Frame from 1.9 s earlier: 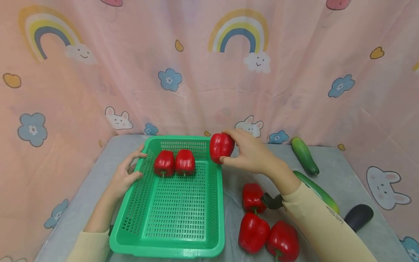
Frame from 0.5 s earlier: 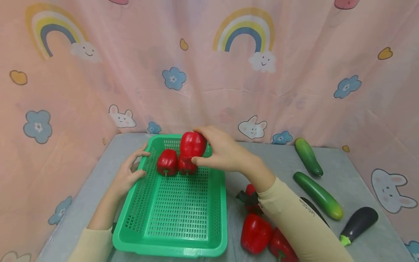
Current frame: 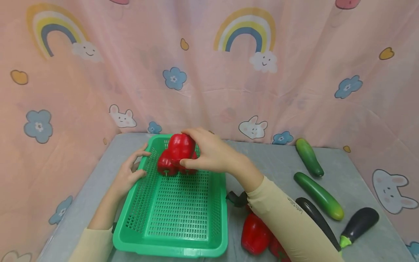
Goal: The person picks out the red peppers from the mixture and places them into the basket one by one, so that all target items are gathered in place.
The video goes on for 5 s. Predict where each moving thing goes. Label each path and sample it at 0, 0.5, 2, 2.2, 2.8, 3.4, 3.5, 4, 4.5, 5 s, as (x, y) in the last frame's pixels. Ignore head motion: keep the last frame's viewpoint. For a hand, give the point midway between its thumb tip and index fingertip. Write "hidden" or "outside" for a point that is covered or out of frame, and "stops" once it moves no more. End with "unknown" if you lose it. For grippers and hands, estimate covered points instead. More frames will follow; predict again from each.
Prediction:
red bell pepper: (181, 149) (171, 154) (157, 176) (158, 178) (159, 182) (161, 188) stops
right hand: (191, 148) (180, 153) (169, 176) (169, 178) (169, 180) (171, 186) (171, 186) (171, 185) (171, 183) (170, 179)

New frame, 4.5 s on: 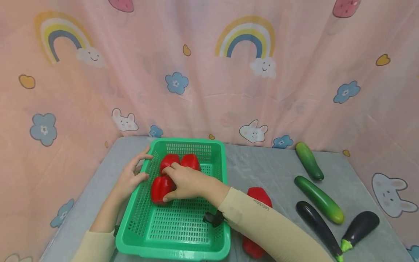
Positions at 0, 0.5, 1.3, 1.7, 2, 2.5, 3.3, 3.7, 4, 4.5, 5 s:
right hand: (173, 186) (171, 182) (169, 175) (171, 173) (182, 170) (194, 167) (212, 165) (227, 167) (237, 170) (251, 182) (258, 191)

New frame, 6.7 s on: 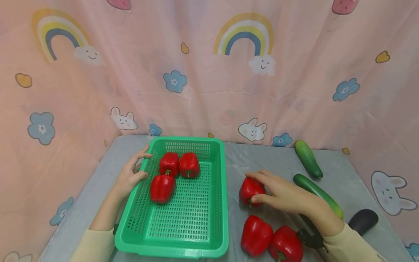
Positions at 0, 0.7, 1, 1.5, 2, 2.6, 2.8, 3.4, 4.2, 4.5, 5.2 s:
red bell pepper: (252, 191) (249, 185) (246, 182) (237, 179) (229, 176) (216, 176) (213, 176) (203, 180) (191, 183) (186, 184) (182, 187)
right hand: (255, 188) (252, 184) (249, 181) (240, 179) (233, 177) (220, 176) (216, 177) (206, 181) (193, 183) (189, 183) (186, 186)

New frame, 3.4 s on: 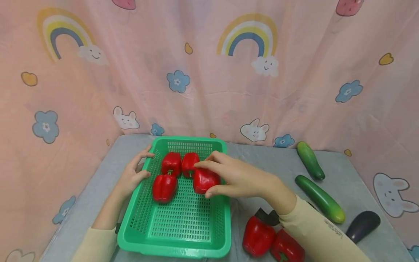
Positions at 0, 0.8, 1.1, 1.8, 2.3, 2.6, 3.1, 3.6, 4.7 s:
red bell pepper: (206, 180) (194, 183) (189, 184) (185, 187) (185, 188) stops
right hand: (209, 182) (196, 183) (192, 183) (188, 186) (188, 187) (189, 189) (188, 192) (188, 188) (202, 183)

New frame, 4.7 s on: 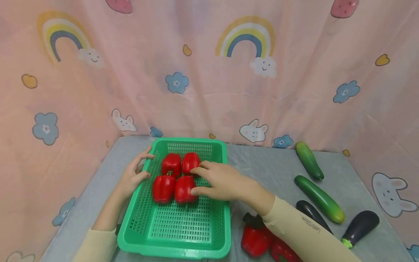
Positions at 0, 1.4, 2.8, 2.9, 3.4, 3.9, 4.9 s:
right hand: (201, 182) (232, 180) (263, 211) (265, 214) (268, 227) (264, 237) (257, 235)

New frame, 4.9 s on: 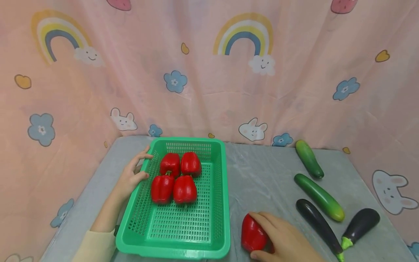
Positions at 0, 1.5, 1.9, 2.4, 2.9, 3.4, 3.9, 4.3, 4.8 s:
red bell pepper: (255, 233) (254, 223) (250, 218) (243, 211) (233, 207) (220, 201) (205, 199) (190, 199) (179, 202)
right hand: (257, 234) (255, 224) (252, 218) (244, 211) (236, 206) (224, 199) (208, 196) (194, 195) (182, 199)

